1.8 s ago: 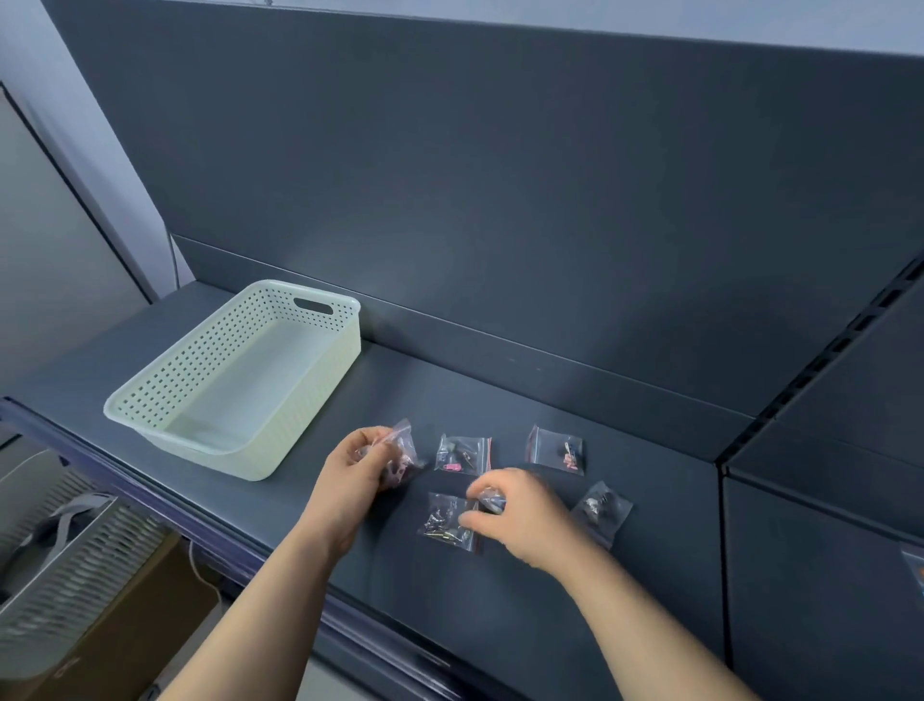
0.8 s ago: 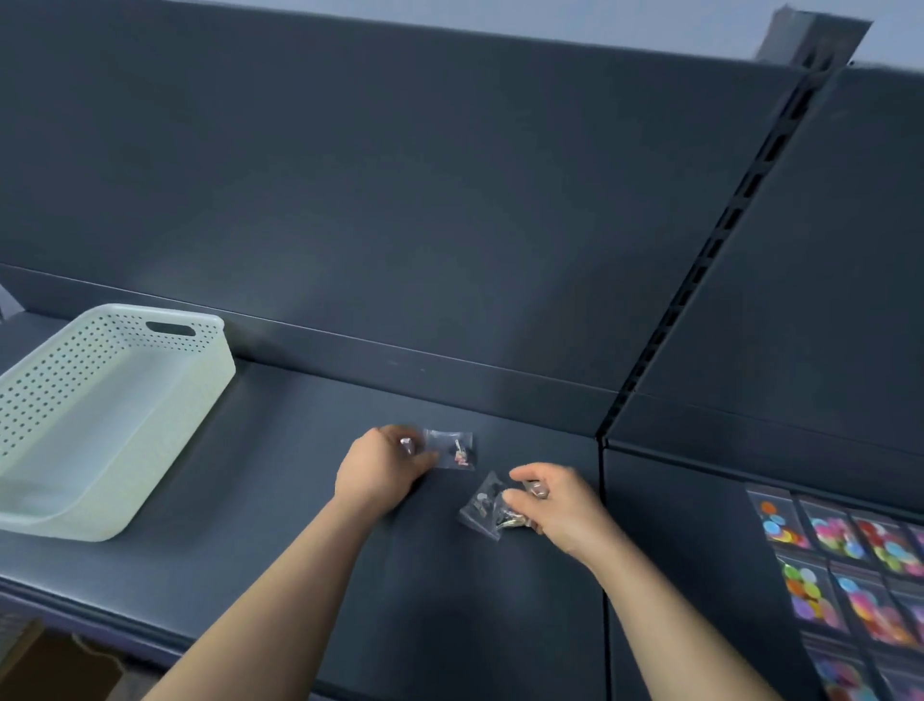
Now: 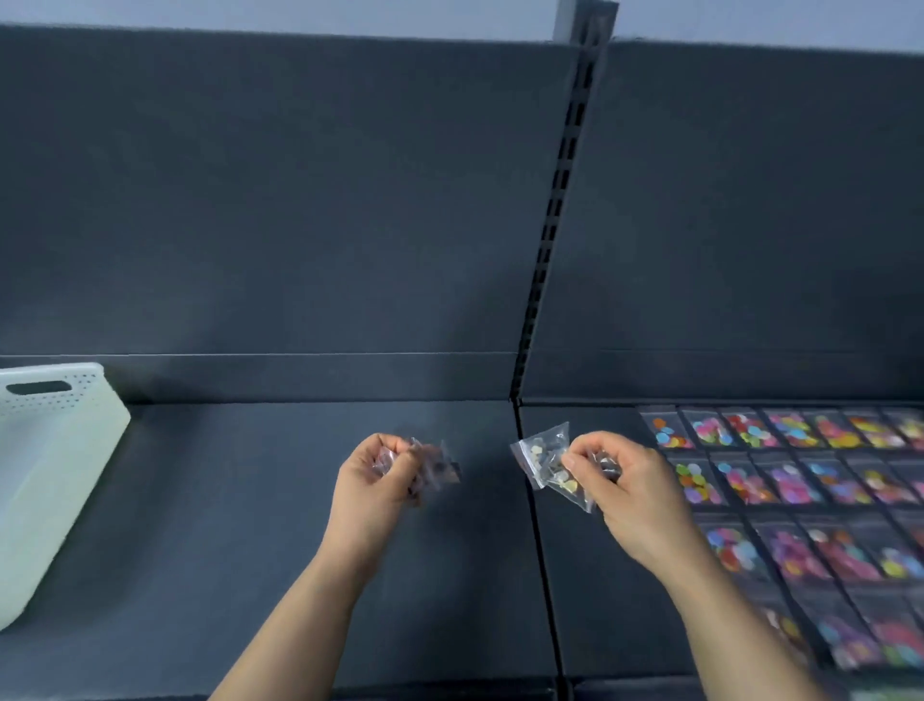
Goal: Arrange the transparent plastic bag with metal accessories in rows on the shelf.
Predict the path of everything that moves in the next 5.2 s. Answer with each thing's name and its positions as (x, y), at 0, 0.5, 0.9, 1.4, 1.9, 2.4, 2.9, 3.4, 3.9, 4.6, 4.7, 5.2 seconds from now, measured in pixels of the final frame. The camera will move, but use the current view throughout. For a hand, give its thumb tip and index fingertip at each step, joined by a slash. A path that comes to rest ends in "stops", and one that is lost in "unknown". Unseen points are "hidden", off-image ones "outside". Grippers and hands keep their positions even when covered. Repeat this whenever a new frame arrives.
clear bag with dark metal parts: (608, 465) outside outside outside outside outside outside outside outside outside outside outside
clear bag with gold discs: (546, 457) outside outside outside outside outside hidden hidden hidden hidden hidden outside
clear bag with copper-pink clips: (436, 464) (756, 598) outside outside hidden hidden hidden hidden hidden hidden hidden hidden
clear bag with pink clip: (387, 463) (685, 551) outside outside outside outside outside outside outside outside outside outside
left hand: (414, 453)/(414, 460) (721, 561)/(726, 585) outside outside outside outside outside outside outside outside outside outside
right hand: (566, 455)/(565, 469) outside outside outside outside outside outside outside outside outside outside outside

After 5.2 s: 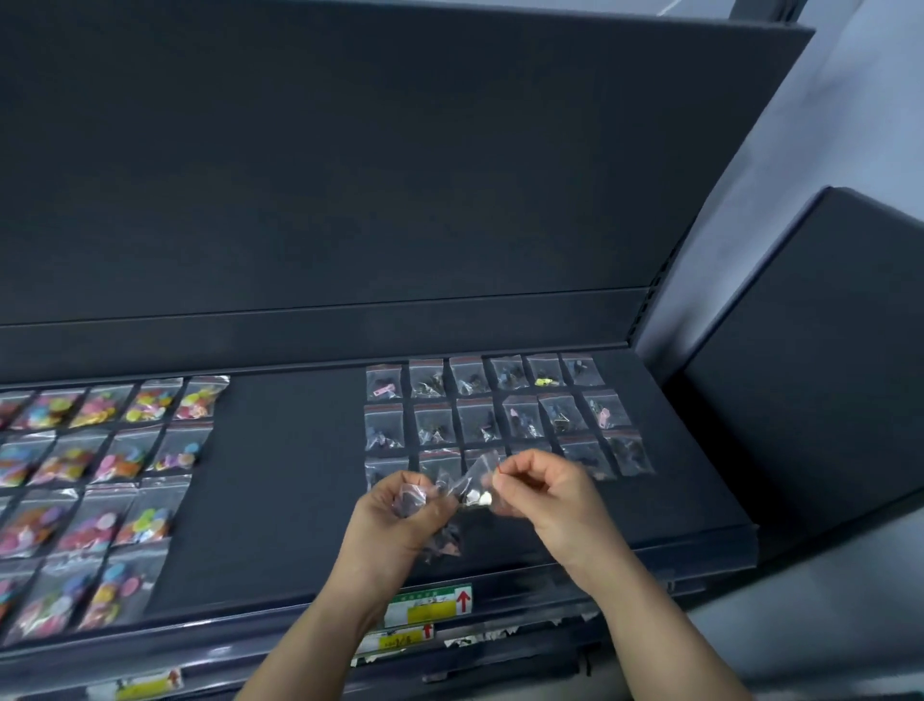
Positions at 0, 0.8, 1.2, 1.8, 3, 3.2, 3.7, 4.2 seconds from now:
clear bag with gold discs: (478, 483) (372, 503) (377, 540) (378, 548) (379, 556) stops
clear bag with metal pins: hidden hidden hidden (305, 530) (426, 498) (434, 537) (428, 546) (439, 547)
clear bag with pink clip: (430, 520) (322, 567) (293, 564) (285, 554) (334, 576) (328, 572) (300, 511) (306, 503)
left hand: (458, 501)/(438, 502) (359, 528)/(360, 547) (323, 510)/(326, 523) (309, 513)/(321, 514) (366, 534)/(364, 530) (355, 528)/(352, 523) (351, 507)/(343, 516) (354, 501)/(345, 507)
right hand: (493, 483)/(492, 487) (402, 481)/(397, 470) (389, 508)/(378, 509) (380, 541)/(375, 533) (455, 483)/(444, 476) (444, 512)/(438, 502) (433, 543)/(432, 524) (446, 501)/(434, 477)

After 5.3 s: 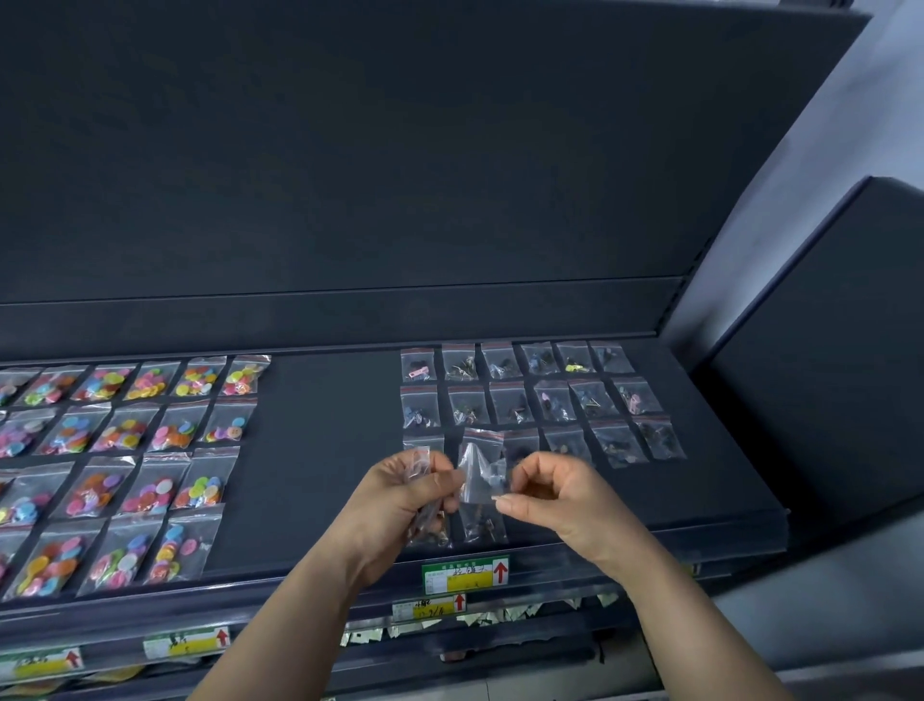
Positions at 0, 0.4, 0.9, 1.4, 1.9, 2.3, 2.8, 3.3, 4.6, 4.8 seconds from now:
clear bag with copper-pink clips: (482, 467) (502, 484) (533, 500) (528, 508) (533, 516) stops
clear bag with red clip: hidden hidden hidden hidden hidden (484, 452) (551, 455) (585, 461) (592, 505) (592, 505)
clear bag with silver clips: hidden hidden hidden hidden hidden hidden hidden hidden (573, 461) (591, 469)
clear bag with pink clip: (420, 474) (445, 467) (463, 446) (456, 433) (449, 420) (459, 439) (523, 482) (546, 485) (550, 448) (562, 445)
left hand: (468, 481)/(461, 482) (485, 477)/(484, 462) (463, 450)/(481, 440) (462, 462)/(484, 448) (473, 426)/(469, 427) (486, 433)/(492, 413) (561, 465)/(555, 466) (577, 485)/(568, 490) (569, 441)/(577, 432) (584, 438)/(583, 437)
right hand: (494, 505)/(508, 493) (520, 486)/(525, 484) (551, 493)/(552, 492) (544, 504)/(530, 477) (540, 469)/(528, 446) (521, 453)/(515, 466) (564, 468)/(564, 467) (608, 444)/(601, 448) (586, 469)/(584, 477) (605, 463)/(604, 470)

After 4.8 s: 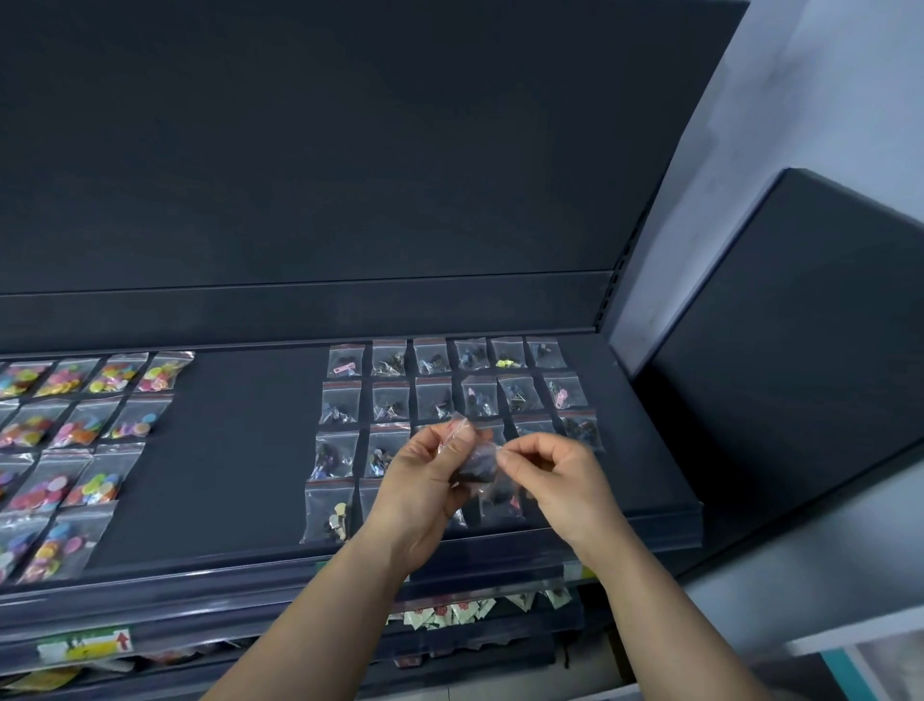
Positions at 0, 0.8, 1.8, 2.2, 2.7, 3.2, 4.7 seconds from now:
clear bag with silver clips: (478, 460) (519, 464) (563, 471) (553, 490) stops
clear bag with pink clip: (455, 437) (472, 450) (456, 447) (458, 447) (513, 445) (558, 450) (599, 482)
left hand: (475, 428)/(481, 429) (512, 456)/(504, 453) (488, 445)/(474, 445) (475, 441)/(472, 449) (496, 433)/(509, 431) (550, 433)/(542, 428) (554, 481)/(555, 451)
right hand: (498, 454)/(495, 461) (538, 453)/(530, 444) (576, 443)/(563, 440) (554, 470)/(565, 453) (557, 453)/(556, 450) (570, 452)/(573, 447) (592, 483)/(596, 460)

